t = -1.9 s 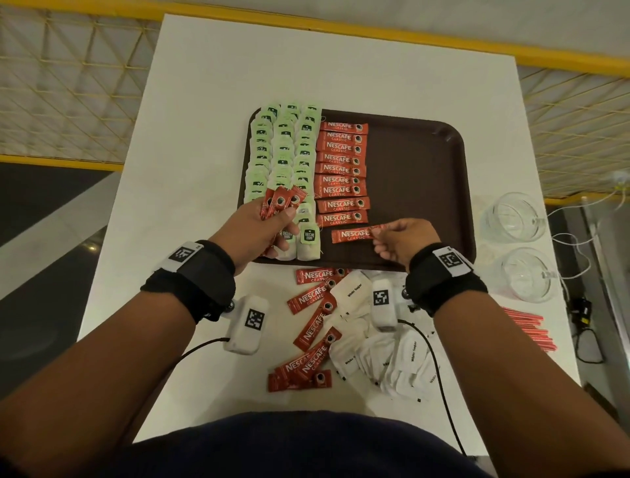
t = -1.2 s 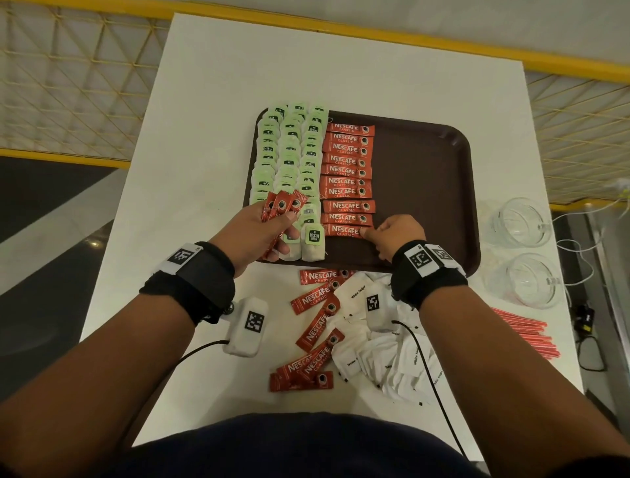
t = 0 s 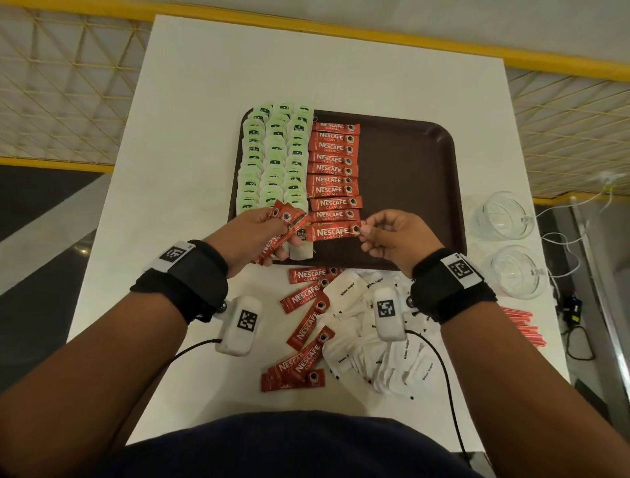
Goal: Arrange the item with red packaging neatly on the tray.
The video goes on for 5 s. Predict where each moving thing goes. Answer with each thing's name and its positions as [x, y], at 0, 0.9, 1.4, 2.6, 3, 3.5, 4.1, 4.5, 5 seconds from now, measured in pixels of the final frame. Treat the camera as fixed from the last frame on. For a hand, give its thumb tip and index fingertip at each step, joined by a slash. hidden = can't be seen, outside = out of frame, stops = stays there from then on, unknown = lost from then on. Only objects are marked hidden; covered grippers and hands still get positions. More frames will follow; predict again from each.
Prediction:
bunch of red Nescafe sachets: [283, 227] [283, 232] [295, 243] [280, 213] [286, 219] [296, 233] hidden hidden hidden
red Nescafe sachet: hidden hidden [320, 244] [346, 249] [337, 252] hidden hidden hidden hidden
red Nescafe sachet: hidden hidden hidden hidden hidden [327, 247] [340, 251] stops
red Nescafe sachet: hidden hidden hidden hidden hidden hidden [276, 231] [304, 237] [339, 229]
left hand: [285, 223]/[300, 221] [286, 227]/[297, 225] [310, 233]/[316, 233] [287, 215]/[293, 214] [293, 221]/[293, 223] [319, 241]/[316, 245] [277, 218]/[285, 231] [310, 237]/[305, 234] [293, 218]/[293, 221]
right hand: [363, 228]/[362, 228] [358, 234]/[370, 239] [338, 236]/[336, 231] [367, 250]/[378, 239] [354, 252]/[367, 243] [340, 241]/[337, 240] [359, 244]/[367, 242] [344, 226]/[348, 227] [361, 232]/[362, 232]

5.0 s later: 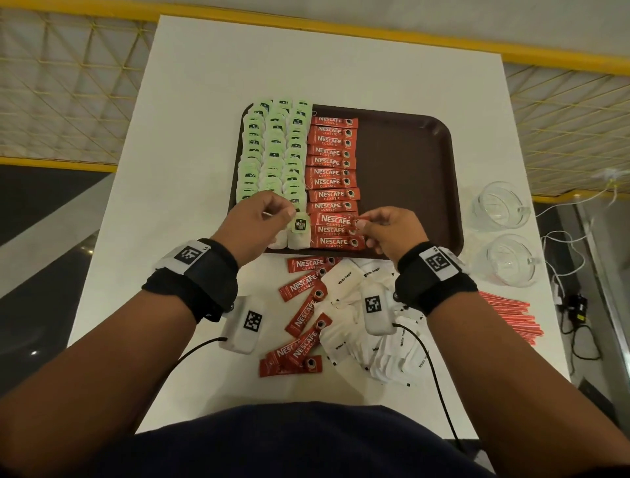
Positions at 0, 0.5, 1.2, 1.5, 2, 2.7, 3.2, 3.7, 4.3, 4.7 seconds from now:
red Nescafe sachet: [311, 263] [311, 263] hidden hidden hidden hidden [301, 168] [323, 184] [332, 181] [333, 193]
red Nescafe sachet: [302, 285] [302, 285] [299, 277] [290, 276] [289, 220] [313, 190] [334, 198] [333, 203] stops
red Nescafe sachet: [306, 311] [306, 311] [306, 311] [307, 300] [334, 196] [326, 172] [332, 176] hidden hidden hidden
left hand: [291, 206]/[291, 210] [301, 270]/[305, 267] [296, 279]/[284, 276] [283, 279]/[280, 272] [282, 228]/[281, 222] [307, 197]/[302, 189] [299, 169]/[297, 177] [319, 175]/[321, 177] [308, 170]/[304, 174] [303, 234]/[300, 237]
right hand: [358, 221]/[359, 221] [355, 229]/[365, 225] [315, 297]/[306, 293] [317, 290]/[313, 289] [354, 203]/[354, 201] [331, 171]/[335, 181] [355, 195]/[356, 193] [344, 165]/[346, 172] [347, 184]/[355, 184] [351, 217]/[359, 212]

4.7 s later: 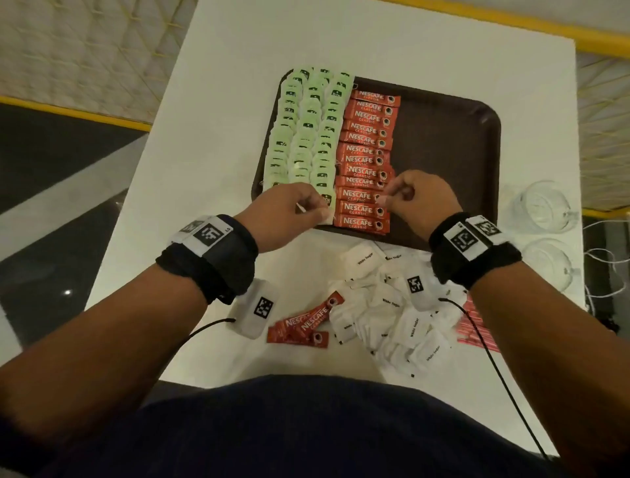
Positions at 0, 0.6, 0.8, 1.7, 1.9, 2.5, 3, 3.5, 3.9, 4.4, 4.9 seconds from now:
bunch of red Nescafe sachets: [301, 326] [311, 325] [311, 311] [313, 283] [314, 251] [323, 130] [346, 112] [329, 101] [346, 113] hidden hidden
red Nescafe sachet: hidden hidden hidden [363, 226] [382, 182] [367, 161] stops
red Nescafe sachet: hidden hidden hidden hidden hidden hidden hidden hidden [354, 116] [369, 124] [367, 129]
red Nescafe sachet: hidden hidden hidden hidden hidden hidden hidden hidden hidden [336, 67] [374, 105]
left hand: [327, 208]/[323, 211] [303, 341]/[302, 311] [300, 323]/[297, 300] [298, 291]/[295, 276] [303, 260]/[305, 251] [321, 146]/[316, 145] [351, 125]/[350, 120] [330, 118]/[326, 119] [355, 131]/[347, 132] [326, 84]/[326, 92] [366, 110]/[361, 105]
right hand: [379, 198]/[388, 194] [311, 313]/[315, 304] [324, 289]/[318, 290] [378, 233]/[381, 230] [399, 193]/[401, 190] [387, 157]/[386, 157] [374, 142]/[379, 141] [383, 148]/[390, 141] [369, 94]/[370, 91] [392, 125]/[392, 123] [395, 122]/[405, 120]

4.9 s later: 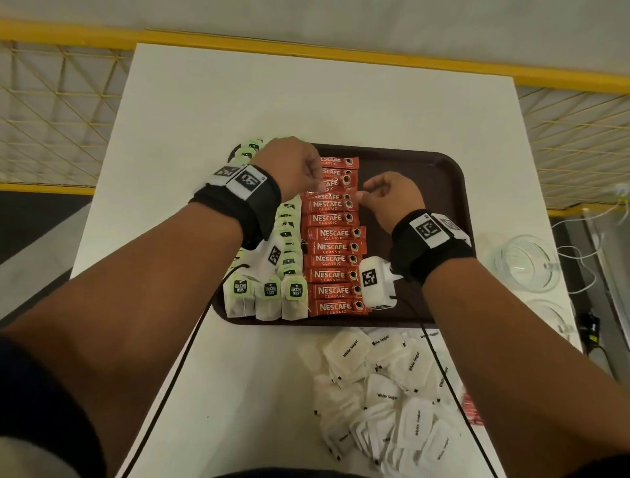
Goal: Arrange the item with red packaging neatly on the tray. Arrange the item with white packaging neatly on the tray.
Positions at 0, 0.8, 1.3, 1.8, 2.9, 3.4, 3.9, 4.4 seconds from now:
red Nescafe sachet: [332, 183] [346, 205] hidden hidden hidden hidden hidden hidden
bunch of white sugar packets: hidden hidden hidden hidden [335, 358] [387, 330] [348, 219] [322, 163]
white sugar packet: hidden hidden hidden hidden hidden hidden [375, 229] [388, 161]
left hand: [324, 185]/[318, 180] [356, 250]/[354, 245] [336, 350]/[315, 336] [356, 368]/[332, 334] [328, 372]/[337, 361] [371, 336]/[387, 310] [366, 234]/[362, 205] [332, 165]/[325, 147]
right hand: [357, 191]/[366, 186] [405, 295]/[407, 291] [412, 369]/[429, 343] [406, 380]/[419, 345] [441, 390]/[457, 395] [407, 354]/[414, 329] [393, 232]/[398, 227] [398, 168]/[404, 165]

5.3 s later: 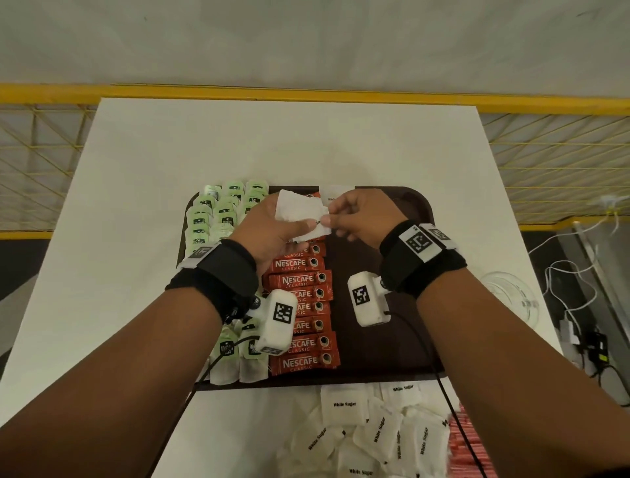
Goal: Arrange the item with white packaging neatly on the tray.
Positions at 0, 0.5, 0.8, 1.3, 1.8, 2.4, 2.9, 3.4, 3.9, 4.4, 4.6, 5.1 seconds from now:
bunch of white sugar packets: [299, 213] [286, 208] [292, 215] [291, 215] [289, 219] [295, 218] [293, 222] [305, 235] hidden hidden hidden hidden
white sugar packet: hidden hidden hidden hidden hidden hidden hidden hidden [303, 235] [340, 238] [345, 242] [341, 243]
left hand: [315, 222]/[308, 199] [289, 202]/[289, 195] [289, 212]/[296, 204] [301, 215]/[303, 204] [286, 219]/[295, 208] [292, 219]/[302, 208] [293, 218]/[299, 207] [302, 232]/[318, 223] [294, 226]/[302, 221] [311, 223]/[313, 213] [308, 225]/[311, 217] [305, 258]/[308, 256]
right hand: [320, 218]/[327, 215] [354, 207]/[358, 206] [347, 205]/[356, 209] [342, 216]/[346, 213] [347, 214]/[354, 219] [352, 222]/[353, 215] [351, 223]/[361, 227] [349, 225]/[351, 226] [351, 232]/[361, 237] [352, 234]/[355, 233] [356, 237]/[360, 238] [363, 255]/[374, 260]

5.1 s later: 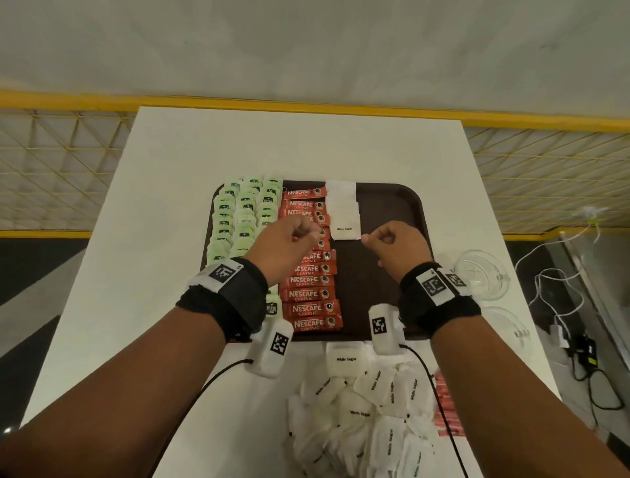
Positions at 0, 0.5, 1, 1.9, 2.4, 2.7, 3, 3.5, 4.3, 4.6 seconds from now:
bunch of white sugar packets: hidden hidden [341, 433] [307, 392] [284, 342] [287, 282] [303, 245] [299, 220] [309, 226] [295, 229]
white sugar packet: hidden hidden hidden hidden hidden hidden [333, 258] [360, 229] [351, 229] [348, 229]
white sugar packet: hidden hidden hidden hidden hidden hidden hidden hidden [330, 237] [351, 243]
left hand: [317, 230]/[319, 230] [327, 420]/[313, 394] [324, 468]/[319, 397] [280, 375]/[296, 353] [302, 360]/[304, 311] [305, 293]/[301, 263] [318, 251]/[312, 230] [307, 225]/[298, 208] [322, 235]/[315, 216] [303, 236]/[299, 218]
right hand: [363, 234]/[372, 238] [360, 425]/[365, 408] [351, 466]/[355, 410] [322, 407]/[326, 403] [286, 359]/[304, 336] [322, 294]/[335, 294] [334, 273]/[342, 272] [371, 233]/[367, 233] [336, 237]/[342, 234] [358, 240]/[365, 238]

